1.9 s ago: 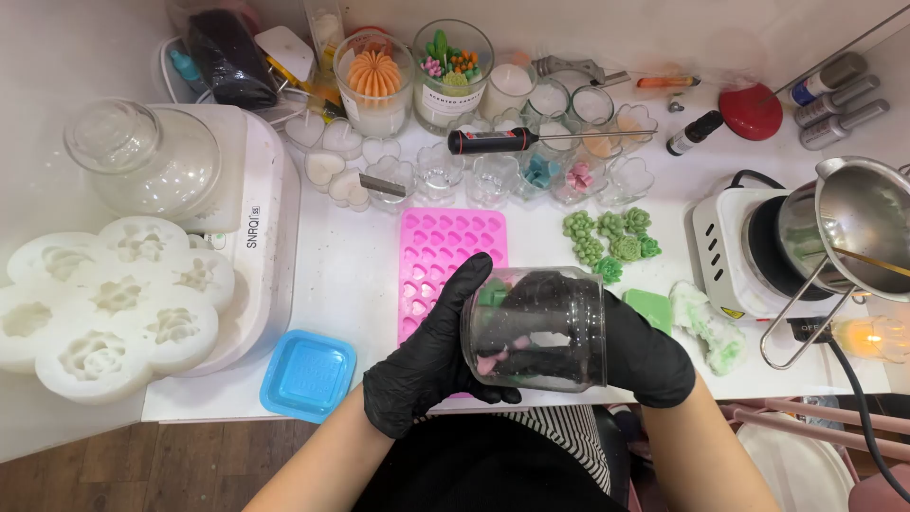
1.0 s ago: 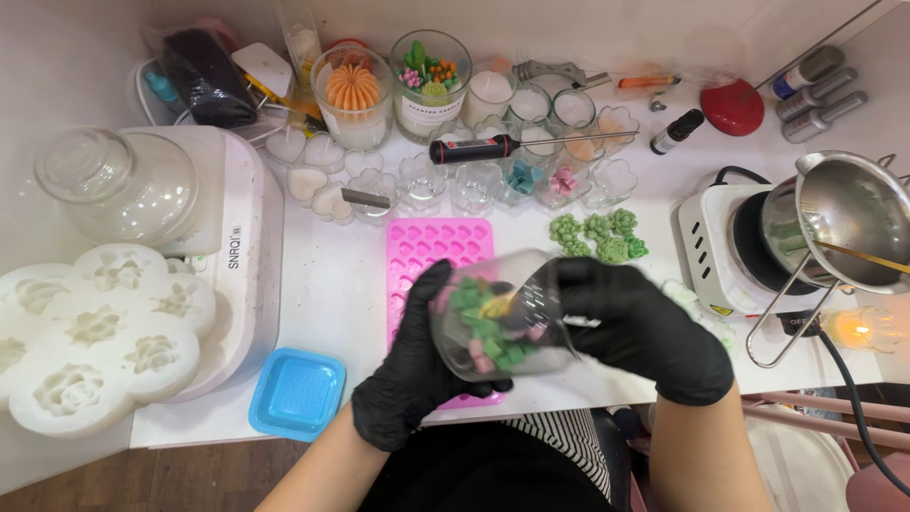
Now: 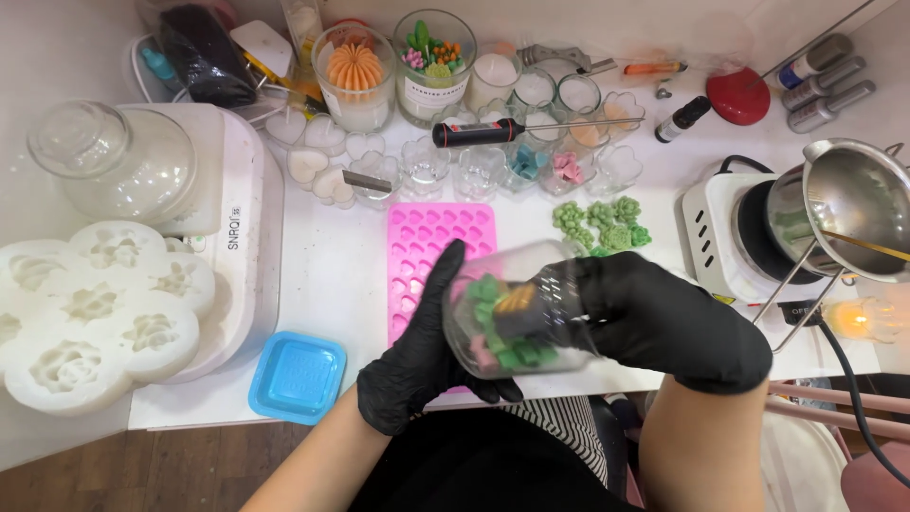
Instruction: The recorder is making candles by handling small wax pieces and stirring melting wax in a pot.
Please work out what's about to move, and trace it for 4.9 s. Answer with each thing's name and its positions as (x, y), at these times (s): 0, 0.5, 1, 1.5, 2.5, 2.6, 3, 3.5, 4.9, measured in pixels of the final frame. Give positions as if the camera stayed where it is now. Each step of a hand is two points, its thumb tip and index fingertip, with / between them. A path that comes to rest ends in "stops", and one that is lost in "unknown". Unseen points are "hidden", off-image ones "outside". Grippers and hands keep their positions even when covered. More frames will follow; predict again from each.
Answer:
clear glass jar: (519, 310) (543, 336) (544, 333) (542, 335) (552, 318) (548, 316) (497, 291) (482, 300) (534, 346)
bunch of pink wax pieces: hidden hidden hidden hidden (553, 322) (557, 319) (610, 239) (566, 167) (566, 167)
left hand: (450, 249)/(528, 290) (488, 276)/(548, 293) (482, 284)/(542, 314) (484, 284)/(539, 310) (481, 268)/(544, 294) (477, 268)/(536, 294) (416, 270)/(495, 299) (398, 285)/(482, 296) (489, 268)/(528, 307)
right hand: (549, 329)/(534, 309) (549, 362)/(503, 344) (536, 384)/(504, 367) (566, 357)/(523, 320) (559, 336)/(541, 303) (558, 333)/(543, 301) (603, 251)/(599, 244) (584, 178)/(600, 149) (537, 372)/(515, 348)

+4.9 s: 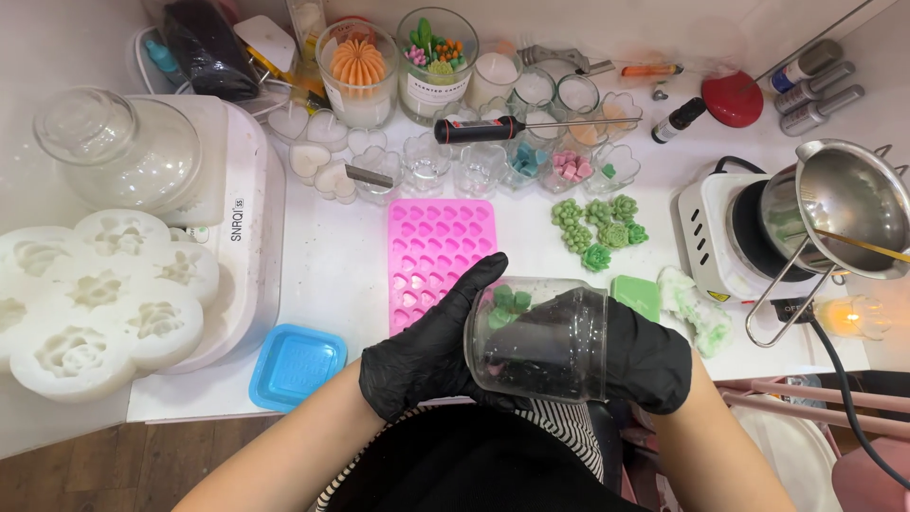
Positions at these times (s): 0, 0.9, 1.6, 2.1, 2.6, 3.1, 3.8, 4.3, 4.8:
clear glass jar: (537, 338) (497, 283) (548, 341) (548, 318) (485, 252) (480, 275) (523, 276) (493, 268) (506, 270)
small pink wax heart: hidden hidden (517, 382) (537, 348) (593, 154) hidden hidden hidden hidden
left hand: (495, 261)/(531, 302) (448, 252)/(507, 259) (509, 319)/(555, 328) (509, 295)/(551, 284) (416, 231)/(486, 223) (404, 219)/(485, 193) (457, 232)/(511, 222) (457, 267)/(448, 195) (514, 287)/(479, 187)
right hand: (540, 366)/(518, 342) (590, 153)/(591, 145) (554, 349)/(519, 332) (551, 374)/(518, 345) (578, 177)/(580, 155) (602, 179)/(609, 158) (550, 296)/(527, 274) (603, 241)/(582, 202) (484, 287)/(504, 227)

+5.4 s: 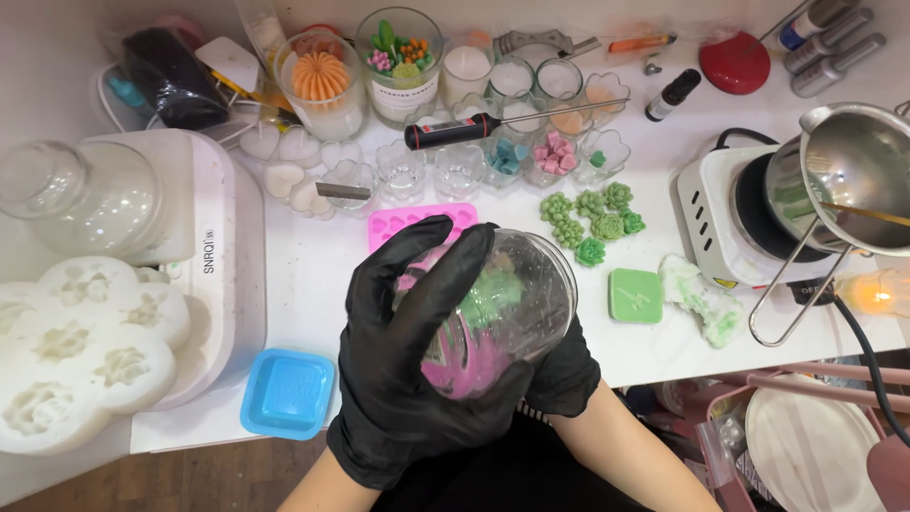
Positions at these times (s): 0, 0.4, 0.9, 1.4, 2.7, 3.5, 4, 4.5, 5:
clear glass jar: (491, 310) (516, 300) (476, 296) hidden (430, 311) stops
tan wax hearts: hidden hidden (572, 233) (588, 237) (617, 247) (626, 227) (627, 230) (609, 234) (593, 237)
handful of green wax hearts: (491, 289) (516, 283) (564, 257) (583, 263) (611, 265) (622, 253) (628, 255) (607, 294) (574, 295)
left hand: (520, 362)/(477, 238) (531, 372)/(508, 242) (489, 360)/(444, 248) (521, 318)/(564, 257) (621, 248)/(605, 232) (610, 228)/(635, 210) (617, 223)/(649, 206) (618, 250)/(618, 240) (612, 248)/(596, 235)
right hand: (509, 276)/(486, 255) (521, 265)/(506, 237) (601, 216)/(575, 176) (632, 218)/(589, 167) (623, 246)/(603, 220) (655, 233)/(645, 232) (668, 217)/(626, 189) (602, 262)/(590, 217) (601, 255)/(576, 238)

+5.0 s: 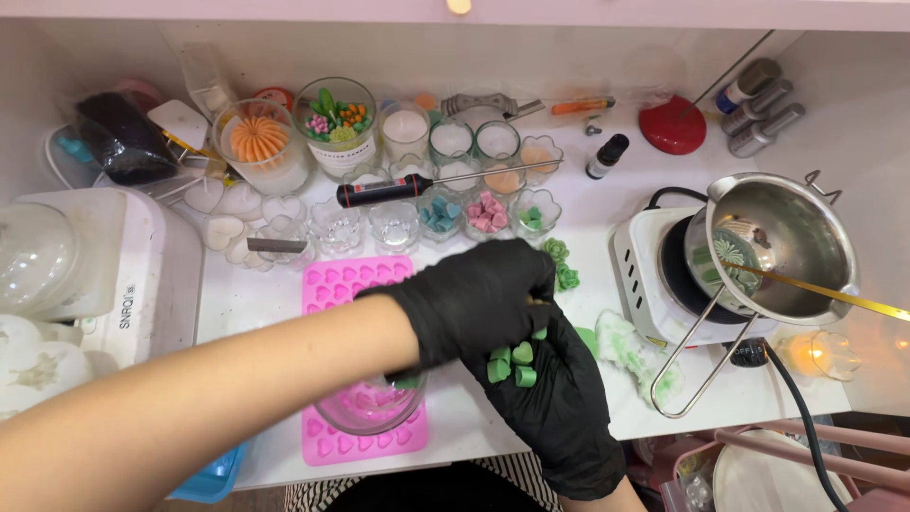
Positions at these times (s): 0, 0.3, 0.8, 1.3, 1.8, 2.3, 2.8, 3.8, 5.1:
tan wax hearts: (535, 300) (468, 282) (363, 253) (250, 222) (262, 235) (275, 248) (287, 261) stops
handful of green wax hearts: (513, 361) (507, 357) (509, 366) (520, 362) (522, 364) (515, 342) (521, 352) (579, 337) (548, 350)
light green wax heart: hidden hidden hidden hidden hidden (536, 344) (536, 358) (587, 348) (557, 341)
left hand: (548, 315)/(535, 300) (534, 315)/(522, 304) (498, 305)/(503, 291) (270, 228)/(254, 210) (294, 217)/(272, 203) (348, 266)/(348, 243) (477, 398)/(487, 351) (533, 243)/(554, 225) (540, 319)/(554, 309)
right hand: (540, 319)/(515, 303) (536, 315)/(506, 299) (534, 326)/(515, 316) (536, 322)/(514, 295) (537, 325)/(516, 298) (555, 295)/(502, 244) (571, 296)/(503, 237) (621, 305)/(571, 262) (589, 304)/(543, 275)

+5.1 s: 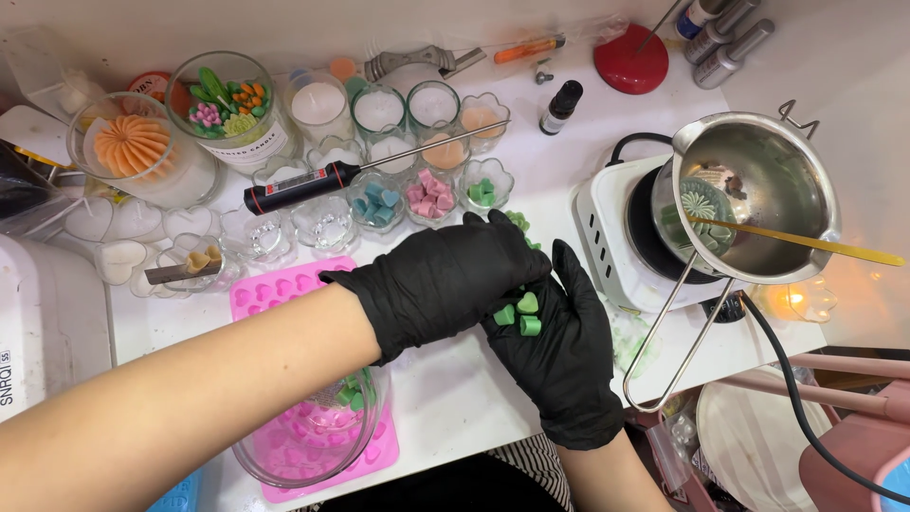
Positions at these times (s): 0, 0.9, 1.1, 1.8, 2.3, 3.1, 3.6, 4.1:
clear glass jar: (309, 427) (309, 427) (309, 427) (309, 427) (309, 427) (309, 427) (337, 407) outside
handful of green wax hearts: (519, 314) (559, 306) (556, 306) (562, 146) (476, 182) stops
light green wax heart: (528, 303) (558, 295) (556, 288) (311, 2) (251, 150) (308, 223) stops
handful of green wax hearts: hidden hidden hidden (346, 368) (346, 368) (346, 368) (347, 418) outside
left hand: (507, 283)/(521, 270) (542, 321)/(580, 278) (548, 311)/(567, 278) outside (179, 156)/(220, 134) (284, 308)/(244, 237) (398, 450)/(286, 338) (358, 457)/(413, 444)
right hand: (558, 260)/(506, 234) (558, 278)/(539, 227) (593, 246)/(535, 213) (645, 95)/(575, 86) (638, 104)/(564, 101) (565, 228)/(511, 237) (373, 393)/(314, 390) (460, 459)/(420, 431)

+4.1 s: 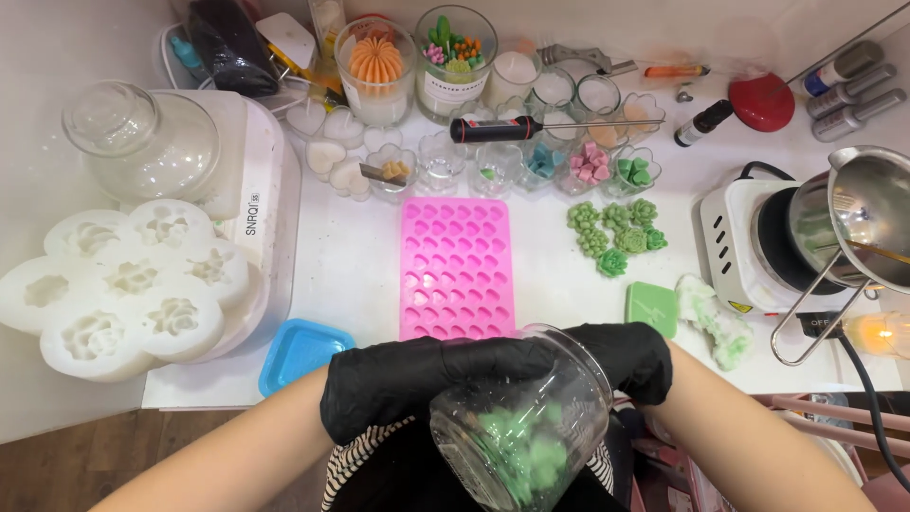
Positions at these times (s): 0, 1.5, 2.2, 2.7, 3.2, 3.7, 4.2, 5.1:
clear glass jar: (519, 420) (468, 299) (475, 284) (482, 268) stops
handful of green wax hearts: (523, 452) (562, 260) (579, 303) (592, 314) (606, 274) (599, 285) (589, 273) (600, 243)
left hand: (510, 360)/(541, 369) (455, 374)/(454, 236) (555, 309)/(595, 259) (574, 330)/(606, 277) (575, 316)/(623, 302) (560, 275)/(604, 245) (577, 250)/(605, 218) (588, 290)/(600, 275)
right hand: (547, 409)/(506, 381) (573, 213)/(512, 223) (617, 249)/(563, 235) (605, 263)/(547, 242) (629, 237)/(553, 213) (611, 240)/(556, 219) (616, 239)/(573, 214) (625, 250)/(595, 200)

